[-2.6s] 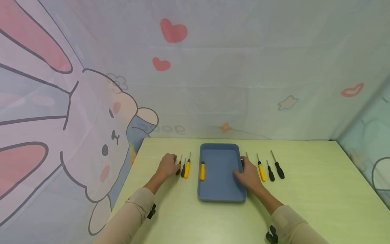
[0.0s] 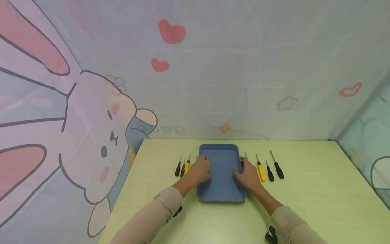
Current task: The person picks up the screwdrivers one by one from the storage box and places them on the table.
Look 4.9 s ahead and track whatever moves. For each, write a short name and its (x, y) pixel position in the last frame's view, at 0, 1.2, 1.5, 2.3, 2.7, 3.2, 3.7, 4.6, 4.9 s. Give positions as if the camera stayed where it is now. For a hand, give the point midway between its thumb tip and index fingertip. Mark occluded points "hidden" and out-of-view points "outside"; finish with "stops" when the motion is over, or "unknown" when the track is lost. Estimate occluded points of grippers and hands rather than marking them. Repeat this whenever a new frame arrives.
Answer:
yellow-handled screwdriver: hidden hidden hidden (212, 168) (214, 164) (213, 159) (208, 157) (196, 154) (190, 153)
left hand: (207, 165) (206, 168) (207, 169) (207, 170) (210, 165) (210, 158) (206, 155) (195, 153) (189, 152)

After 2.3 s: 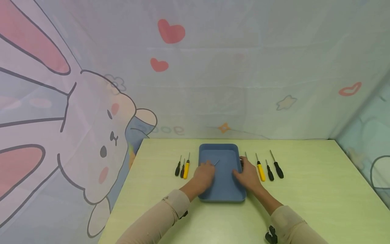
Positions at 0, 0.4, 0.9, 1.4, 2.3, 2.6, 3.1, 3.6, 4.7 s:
yellow-handled screwdriver: (212, 168) (214, 164) (213, 159) (208, 156) (195, 153) (189, 153) (181, 154) (174, 158) (173, 162)
left hand: (207, 169) (209, 165) (210, 157) (206, 155) (195, 152) (189, 152) (180, 153) (174, 156) (173, 161)

